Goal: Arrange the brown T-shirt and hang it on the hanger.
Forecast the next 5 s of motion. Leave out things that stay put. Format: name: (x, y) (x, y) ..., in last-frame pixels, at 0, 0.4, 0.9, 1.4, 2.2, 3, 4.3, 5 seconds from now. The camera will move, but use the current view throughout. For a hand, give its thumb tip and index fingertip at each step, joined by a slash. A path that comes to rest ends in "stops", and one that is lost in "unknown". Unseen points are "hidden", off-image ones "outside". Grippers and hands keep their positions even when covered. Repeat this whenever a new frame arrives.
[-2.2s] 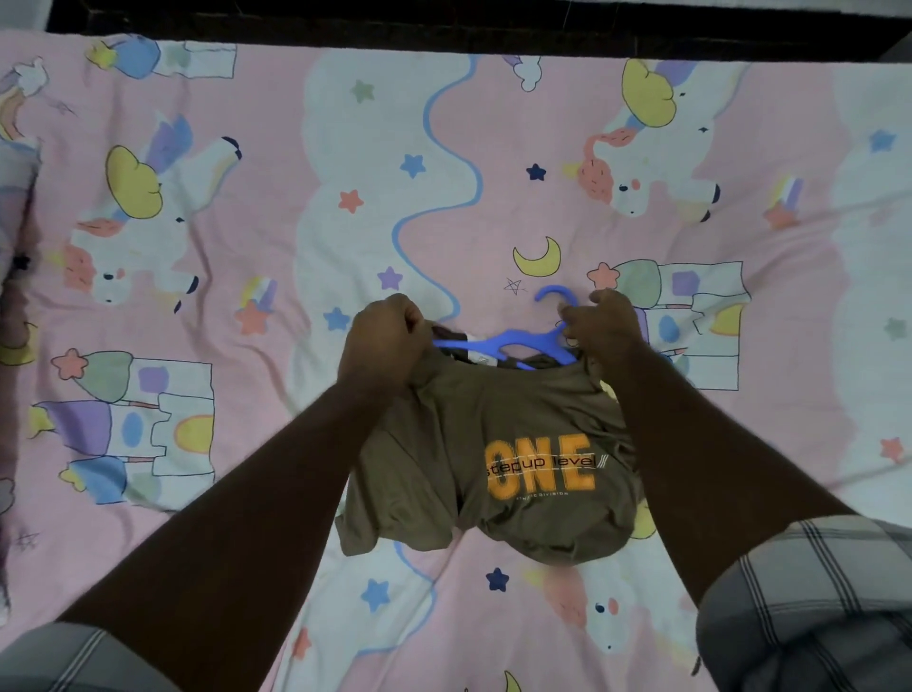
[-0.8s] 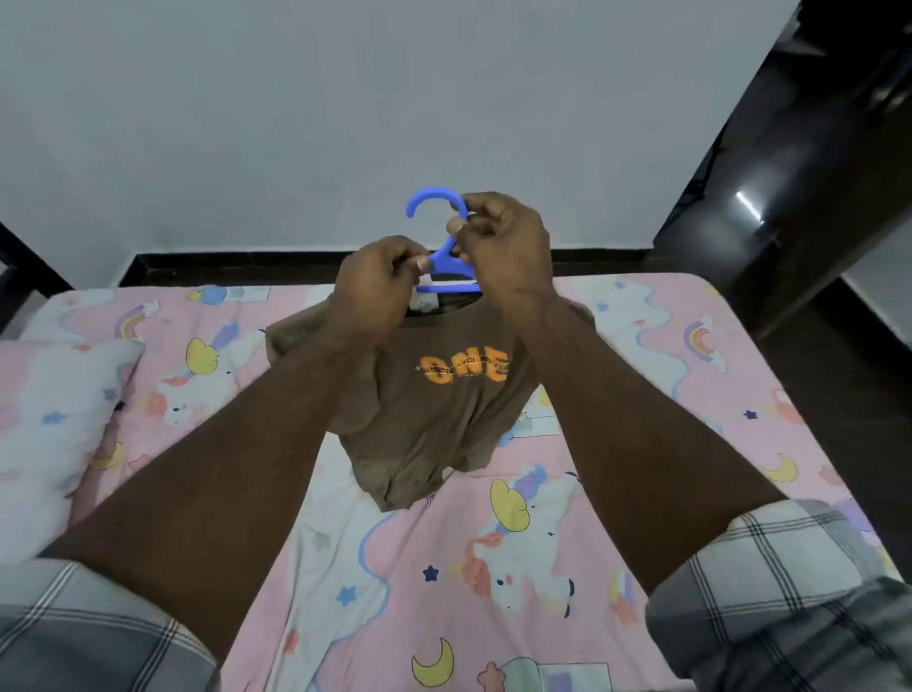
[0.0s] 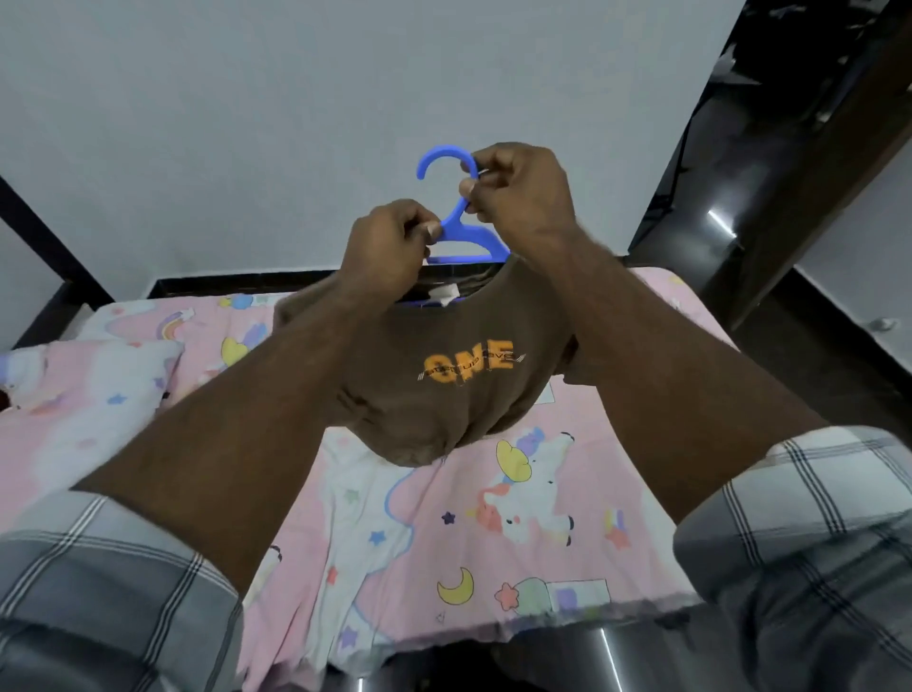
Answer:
brown T-shirt with orange ONE print: (449, 374) (429, 322) (421, 307) (420, 316) (521, 339) (505, 333) (433, 330) (405, 335)
blue plastic hanger: (456, 231) (404, 107) (378, 23) outside (520, 41) (583, 69) (414, 34) outside
left hand: (425, 222)/(434, 232) (354, 113)/(380, 123) (319, 3)/(346, 22) outside (470, 21)/(468, 19) (270, 121)/(292, 134) (248, 115)/(275, 123) (162, 112)/(193, 125)
right hand: (469, 185)/(467, 175) (521, 128)/(512, 106) (584, 97)/(582, 72) (632, 151)/(627, 112) outside outside (647, 195)/(637, 176) (576, 115)/(545, 50)

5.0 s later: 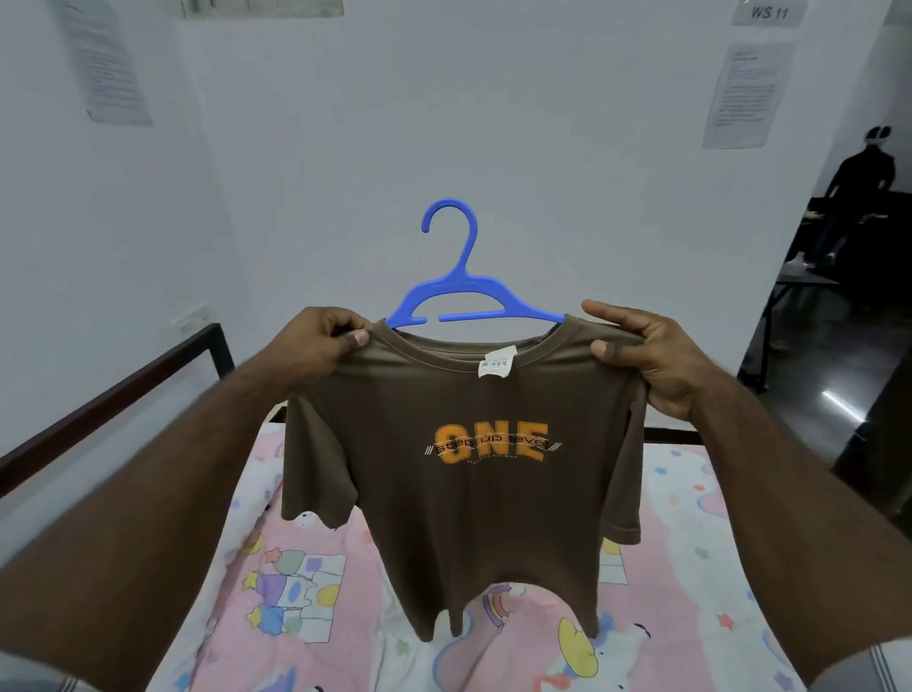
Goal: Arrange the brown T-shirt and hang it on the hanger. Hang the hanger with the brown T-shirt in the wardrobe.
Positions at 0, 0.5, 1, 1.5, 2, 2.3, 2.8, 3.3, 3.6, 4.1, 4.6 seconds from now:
brown T-shirt with orange ONE print: (477, 478) (493, 466) (432, 511) outside hidden hidden hidden hidden hidden hidden hidden
blue plastic hanger: (460, 282) (452, 242) (345, 273) outside hidden hidden hidden hidden hidden hidden hidden
left hand: (362, 332)/(376, 339) (308, 328)/(311, 304) (172, 417)/(152, 368) unknown
right hand: (597, 351)/(581, 311) (593, 300)/(575, 259) (492, 328)/(462, 273) (222, 442)/(155, 351) unknown

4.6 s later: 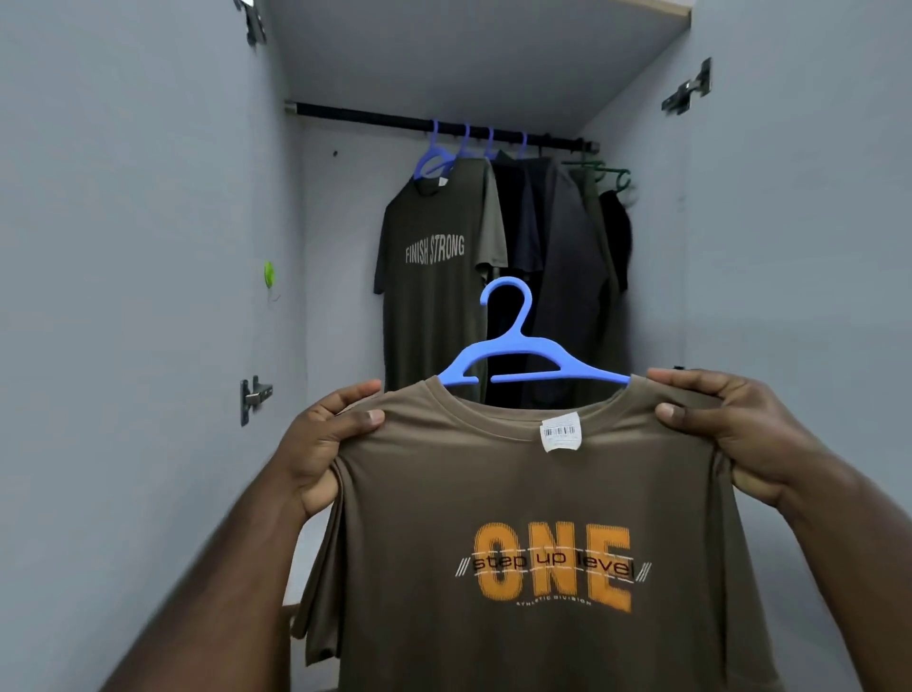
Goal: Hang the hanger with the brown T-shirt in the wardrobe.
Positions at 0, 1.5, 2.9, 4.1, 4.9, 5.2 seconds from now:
brown T-shirt with orange ONE print: (534, 564) (440, 323) (426, 267) (436, 296) (428, 306) (428, 306)
blue plastic hanger: (514, 342) (435, 193) (422, 151) stops
left hand: (382, 416)/(383, 387) (403, 231)/(415, 234) (397, 179)/(405, 181) (436, 265)/(426, 248) (436, 325)/(415, 293) (445, 349)/(423, 314)
right hand: (665, 423)/(649, 382) (487, 232)/(492, 208) (456, 171)/(460, 158) (506, 230)/(496, 218) (495, 301)/(512, 266) (490, 329)/(505, 287)

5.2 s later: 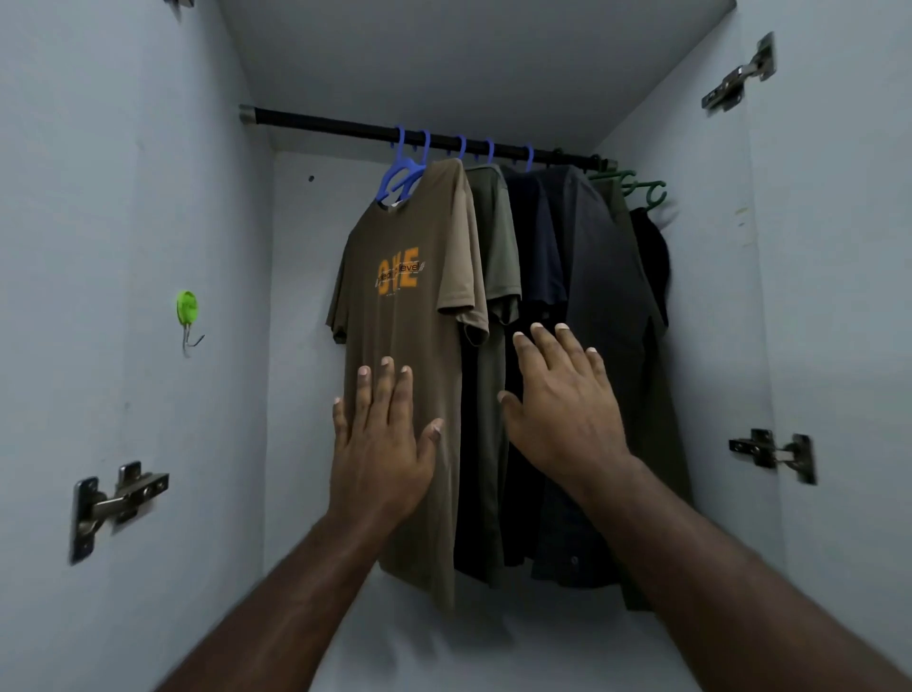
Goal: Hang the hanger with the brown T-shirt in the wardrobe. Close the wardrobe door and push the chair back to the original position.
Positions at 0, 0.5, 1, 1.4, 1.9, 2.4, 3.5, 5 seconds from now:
wooden wardrobe door with keyhole: (844, 342) (844, 342) (844, 342) (844, 342) (844, 342) outside outside (723, 598)
left hand: (433, 419)/(400, 365) (524, 505)/(477, 429) outside/(607, 609) outside unknown
right hand: (503, 388)/(522, 324) (566, 485)/(579, 401) (746, 688)/(750, 548) outside outside outside outside (592, 678)/(589, 664)

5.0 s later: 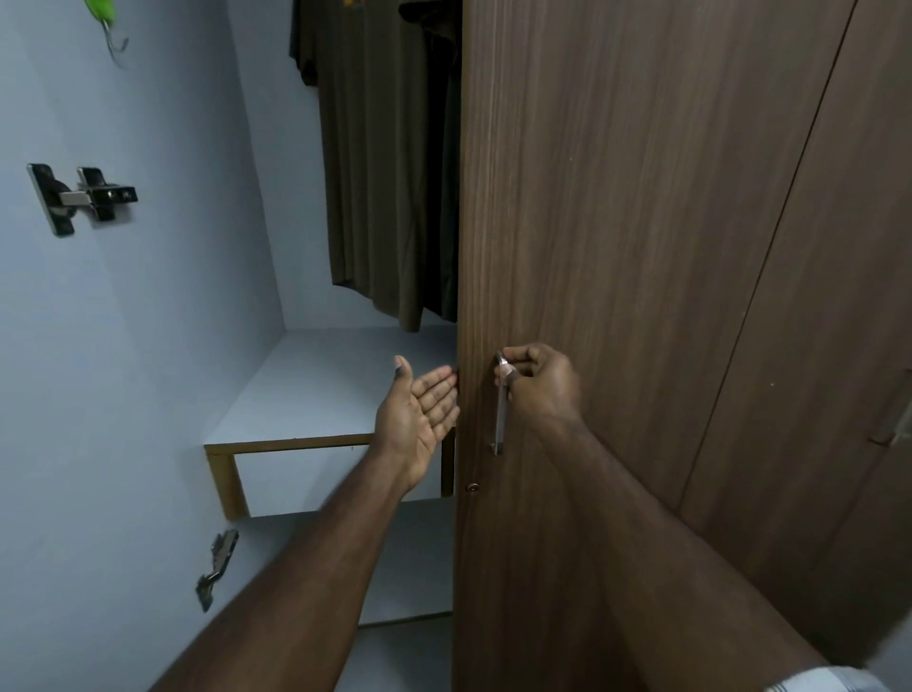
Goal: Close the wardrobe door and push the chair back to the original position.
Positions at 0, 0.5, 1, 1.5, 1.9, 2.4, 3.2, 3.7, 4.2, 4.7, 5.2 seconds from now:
wooden wardrobe door with keyhole: (613, 307) (603, 306) (606, 316) (588, 377) stops
plain wooden wardrobe door: (57, 399) (57, 399) (57, 399) (57, 399) (57, 399) (57, 399) outside (40, 522) (238, 414) (261, 371) (263, 344)
left hand: (403, 360)/(450, 370) (393, 350)/(446, 363) (390, 379)/(433, 393) (280, 476)/(324, 464) outside unknown
right hand: (501, 365)/(502, 357) (498, 357)/(499, 347) (508, 365)/(508, 340) (414, 451)/(453, 400) (11, 634)/(75, 563) outside outside outside (368, 593)/(354, 578) (398, 501)/(395, 509) (516, 412)/(513, 402)

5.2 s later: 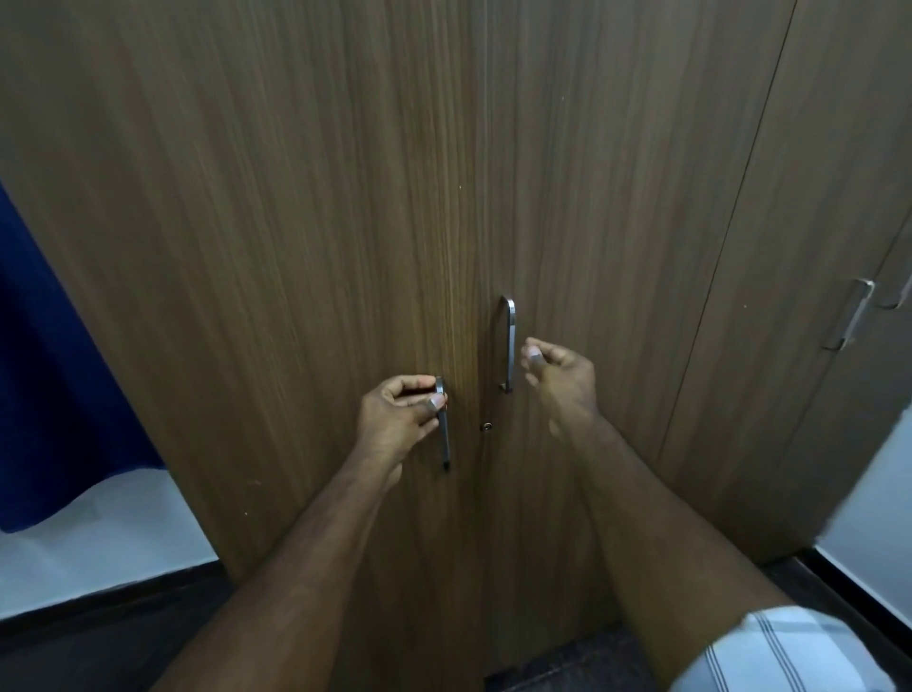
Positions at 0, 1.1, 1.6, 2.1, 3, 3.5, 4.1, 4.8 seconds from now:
plain wooden wardrobe door: (278, 314) (293, 309) (294, 297) (294, 297) hidden hidden hidden hidden
left hand: (442, 399)/(436, 383) (434, 369)/(426, 357) (462, 402)/(443, 355) (682, 538)/(664, 448) unknown
right hand: (528, 354)/(523, 346) (504, 345)/(497, 345) (530, 394)/(553, 359) (702, 547)/(769, 485) unknown

